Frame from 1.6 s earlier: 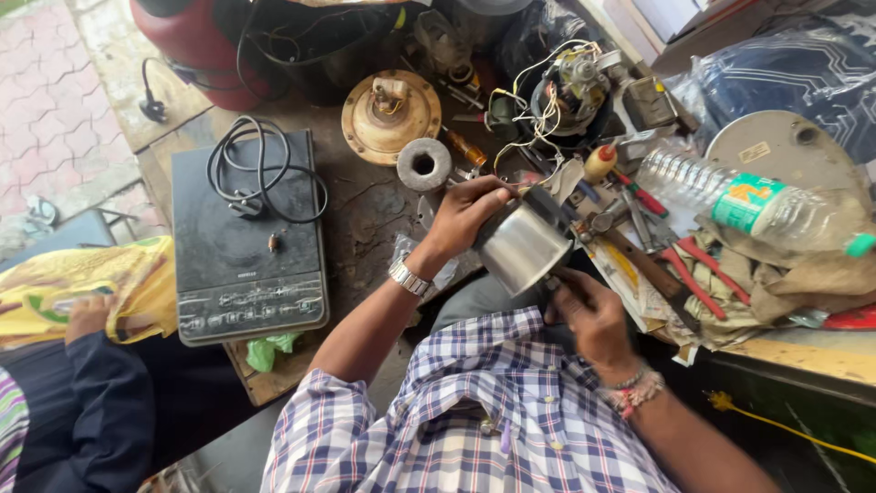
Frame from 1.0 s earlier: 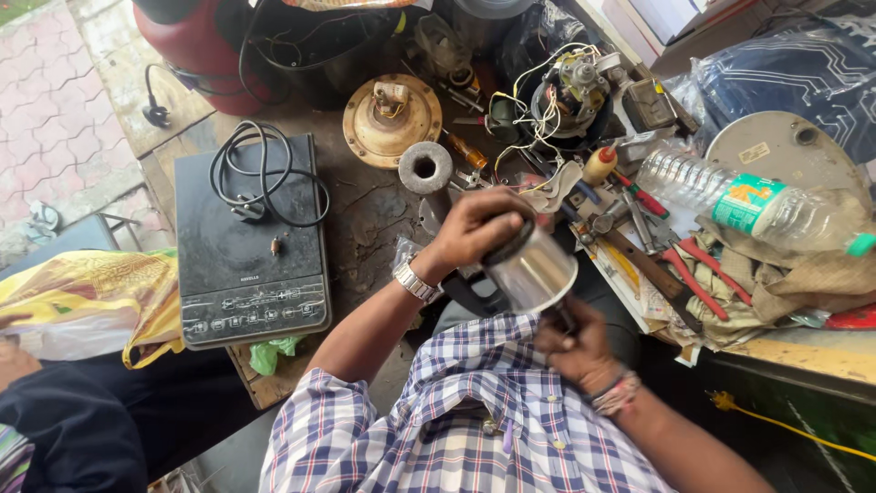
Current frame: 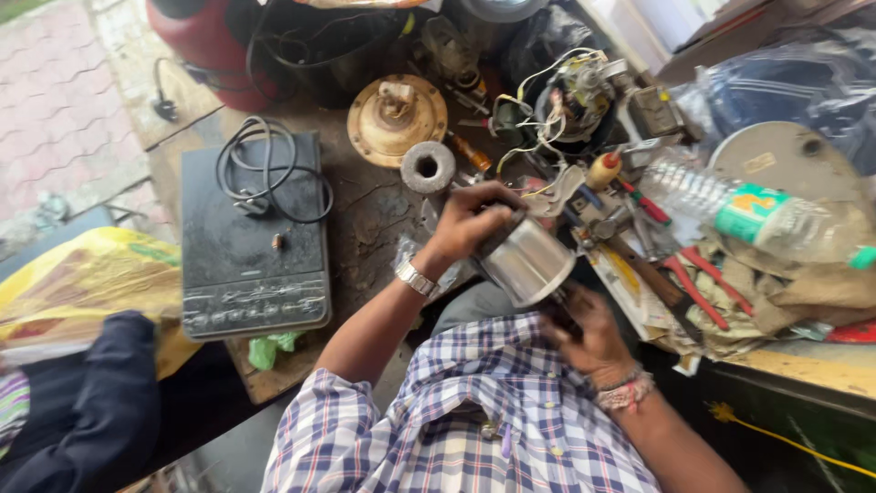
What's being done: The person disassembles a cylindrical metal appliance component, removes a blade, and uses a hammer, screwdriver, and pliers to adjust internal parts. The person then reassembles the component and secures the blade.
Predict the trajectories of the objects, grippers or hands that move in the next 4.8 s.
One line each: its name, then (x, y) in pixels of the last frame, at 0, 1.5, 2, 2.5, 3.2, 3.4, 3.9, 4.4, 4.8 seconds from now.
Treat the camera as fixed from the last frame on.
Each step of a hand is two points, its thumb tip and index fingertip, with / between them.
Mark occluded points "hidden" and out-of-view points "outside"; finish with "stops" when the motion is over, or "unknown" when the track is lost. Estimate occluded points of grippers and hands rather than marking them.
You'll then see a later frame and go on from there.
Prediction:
steel mixer jar: (526, 259) (529, 253) (535, 248) (530, 246) (535, 251) (542, 250) (538, 247) (518, 218) (513, 236)
T-handle socket wrench: (564, 315) (570, 298) (558, 281) (564, 281) (568, 316) (577, 315) (565, 309) (575, 245) (568, 261)
left hand: (507, 217)/(520, 211) (516, 201)/(524, 196) (514, 194)/(533, 188) (498, 187)/(518, 188) (512, 210)/(502, 144) (516, 217)/(506, 132) (515, 210)/(513, 139) (470, 179)/(493, 168) (480, 188)/(496, 183)
right hand: (556, 293)/(541, 286) (550, 294)/(570, 276) (555, 295)/(565, 272) (556, 288)/(570, 264) (553, 294)/(543, 293) (561, 289)/(546, 290) (569, 277)/(542, 286) (561, 264)/(571, 224) (557, 280)/(570, 290)

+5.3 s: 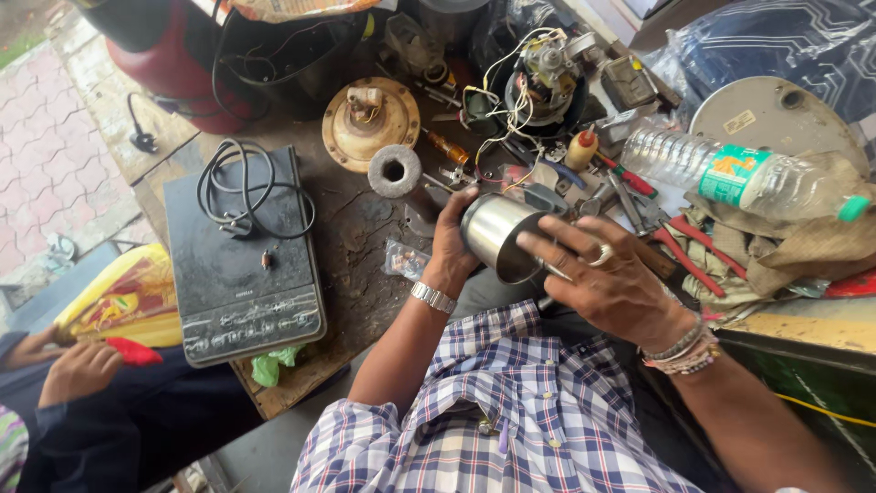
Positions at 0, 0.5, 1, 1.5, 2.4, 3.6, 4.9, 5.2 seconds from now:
steel mixer jar: (504, 236) (499, 217) (505, 211) (504, 211) (532, 270) (380, 218) (371, 223) (371, 223)
T-handle socket wrench: (554, 268) (551, 241) (554, 233) (552, 237) (590, 323) (654, 223) (644, 217) (644, 217)
left hand: (472, 188)/(486, 188) (459, 178)/(473, 177) (458, 174)/(472, 172) (454, 171)/(473, 172) (494, 218)/(503, 205) (388, 195)/(363, 180) (520, 165)/(513, 162) (522, 157)/(522, 149)
right hand: (556, 281)/(564, 285) (555, 258)/(549, 231) (552, 256)/(563, 207) (552, 258)/(555, 270) (623, 354)/(595, 341) (689, 270)/(679, 260) (575, 191)/(565, 185) (540, 187)/(542, 188)

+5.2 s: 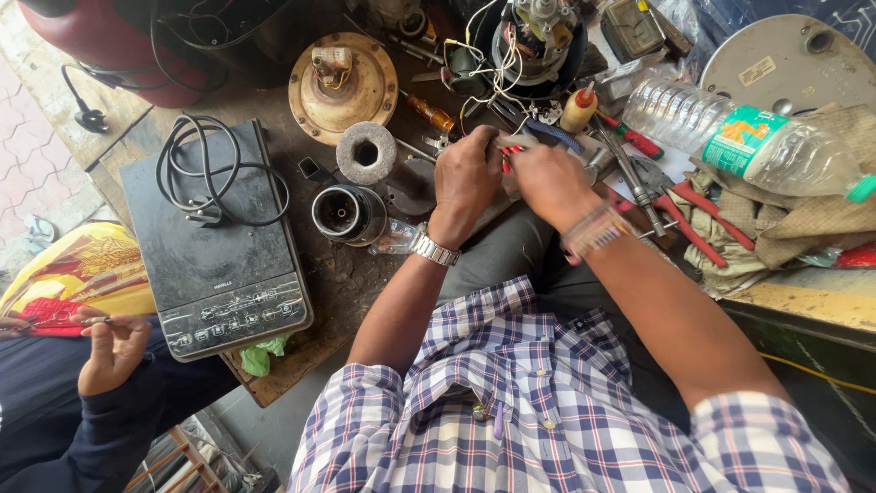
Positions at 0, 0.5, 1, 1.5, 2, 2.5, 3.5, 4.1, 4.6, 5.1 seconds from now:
small shaft with red washer: hidden hidden hidden (515, 201) (448, 212) (433, 214) (428, 208) (444, 198) (440, 201) (443, 210)
metal mixer blade: (439, 152) (439, 152) (439, 152) (439, 152) (439, 152) (439, 152) (422, 149) (457, 193) (451, 197) (450, 207)
left hand: (499, 143)/(497, 134) (495, 242)/(493, 221) (516, 264)/(518, 253) (505, 205)/(513, 188) (439, 209)/(445, 191) (421, 208)/(424, 198) (417, 218)/(423, 210) (440, 206)/(436, 195) (438, 208)/(432, 197) (439, 214)/(442, 203)
right hand: (521, 171)/(523, 172) (521, 162)/(522, 165) (529, 152)/(532, 153) (529, 209)/(519, 203) (492, 222)/(488, 212) (459, 209)/(456, 198) (423, 164)/(429, 157) (469, 182)/(465, 180) (466, 191)/(462, 186) (461, 206)/(460, 191)

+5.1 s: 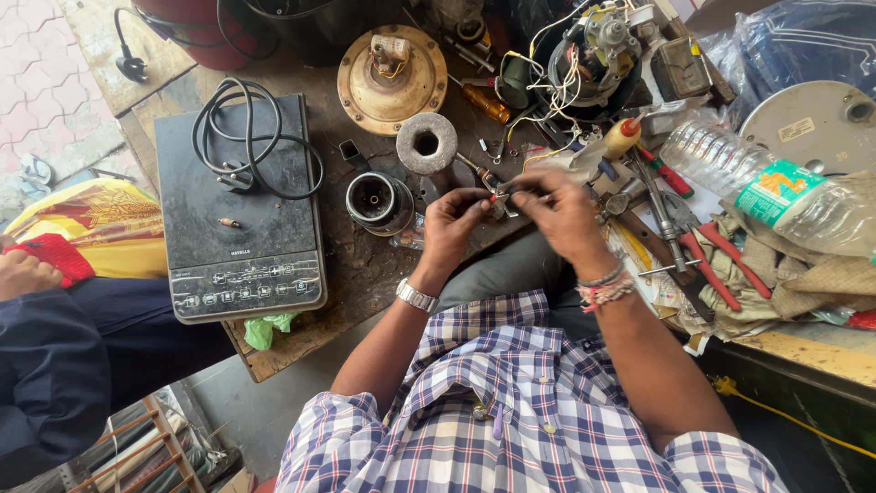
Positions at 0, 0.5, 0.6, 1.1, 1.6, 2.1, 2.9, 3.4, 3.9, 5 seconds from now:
plastic bag of red parts: (569, 162) (563, 174) (576, 172) (748, 100) (697, 82) stops
metal mixer blade: (501, 197) (471, 198) (469, 200) (472, 206) (465, 207) (466, 209) (464, 210) (462, 209) (446, 236) (450, 240)
black-handled screwdriver: (482, 173) (482, 173) (482, 173) (482, 173) (482, 173) (524, 156) stops
small round coupler: (497, 207) (497, 207) (497, 207) (497, 207) (497, 207) (497, 207) (529, 201) (532, 192) hidden (527, 184)
left hand: (487, 203)/(491, 193) (459, 204)/(459, 198) (460, 208)/(460, 202) (461, 212)/(464, 205) (456, 213)/(458, 206) (456, 213)/(457, 207) (456, 215)/(457, 210) (453, 216)/(455, 210) (437, 240)/(440, 234) (440, 244)/(446, 239)
right hand: (515, 198)/(515, 184) (587, 168)/(587, 155) (616, 168)/(611, 157) (812, 78)/(811, 76) (553, 195)/(557, 181) (546, 194)/(551, 165) (526, 208)/(528, 189) (530, 206)/(526, 191) (516, 194)/(517, 184) (424, 183)/(428, 143)

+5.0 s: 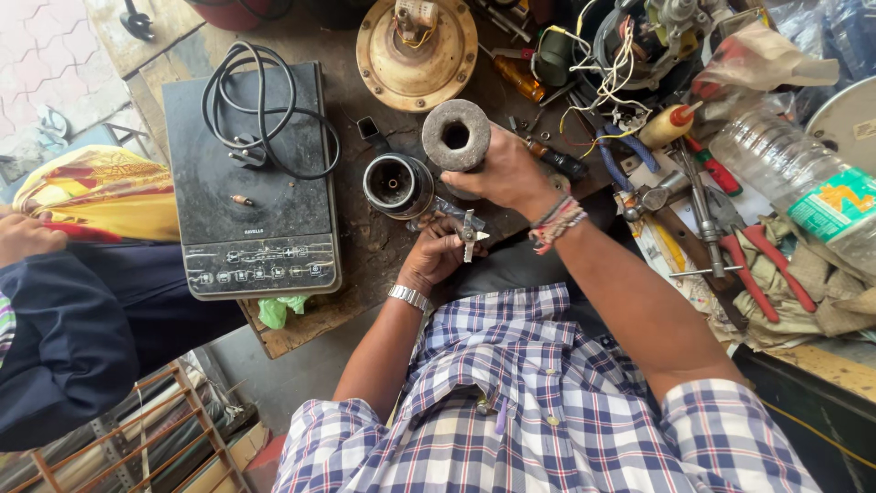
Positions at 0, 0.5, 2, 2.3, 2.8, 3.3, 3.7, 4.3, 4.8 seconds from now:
metal mixer blade: (469, 236) (471, 240) (547, 210) (548, 206) (554, 196) (549, 195) stops
flanged metal pipe stand: (458, 145) (485, 153) (440, 173) stops
small round coupler: (558, 183) hidden hidden hidden (575, 203) (572, 206) (573, 203) (574, 199) (580, 196)
left hand: (458, 238)/(464, 233) (459, 243)/(466, 238) (526, 212)/(535, 203) (524, 208)/(533, 199) (531, 200)/(539, 192) (530, 199)/(537, 194) stops
right hand: (444, 178)/(451, 133) (462, 185)/(460, 154) (559, 220)/(559, 203) (560, 223)/(554, 206) (555, 210)/(566, 190) (551, 207)/(556, 192) (551, 202)/(552, 192) (548, 195)/(560, 169) (546, 193)/(563, 175)

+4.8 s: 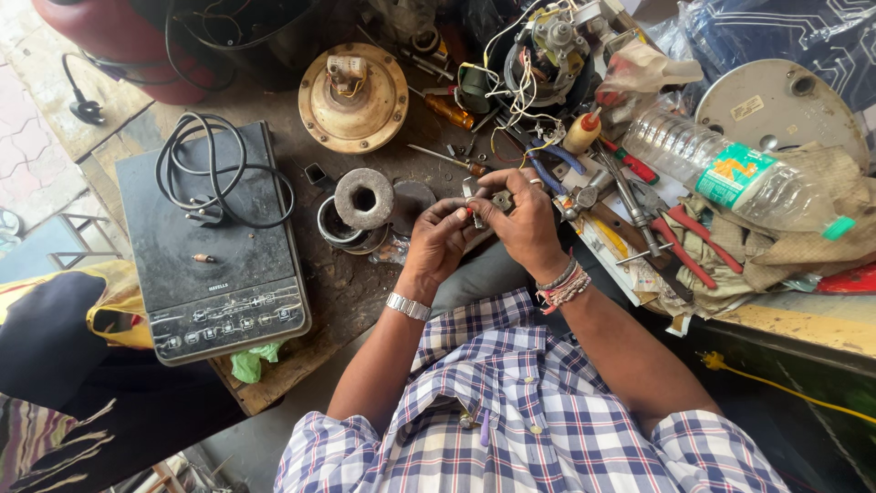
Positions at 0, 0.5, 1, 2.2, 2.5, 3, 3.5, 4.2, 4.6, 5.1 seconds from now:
small shaft with red washer: (466, 209) (464, 205) hidden hidden hidden hidden hidden hidden (530, 227) (742, 290)
metal mixer blade: (474, 200) (469, 199) (467, 214) (469, 174) (489, 174) (492, 190) (488, 181) (505, 189) (521, 239) (735, 309)
red-handled pliers: (680, 233) (680, 233) (674, 221) (531, 251) (526, 252) (531, 250) (514, 261) (528, 266) (546, 322) (717, 391)
beige cloth rag: (764, 248) (764, 248) (764, 248) (764, 248) (764, 248) (764, 248) (764, 248) (764, 248) (764, 248) (808, 236)
left hand: (460, 212)/(465, 205) (456, 207)/(459, 197) (456, 213)/(462, 201) (457, 177)/(473, 159) (480, 184)/(496, 167) (489, 201)/(508, 181) (470, 177)/(493, 162) (492, 193)/(518, 179) (678, 298)/(707, 273) (840, 256)/(829, 244)
right hand: (472, 202)/(483, 184) (546, 204)/(559, 182) (707, 227)/(710, 215) (550, 314)/(541, 297) (559, 310)/(547, 287) (557, 299)/(546, 286) (538, 320)/(509, 294) (552, 289)/(529, 302) (604, 363)/(564, 401) (743, 454)/(690, 473)

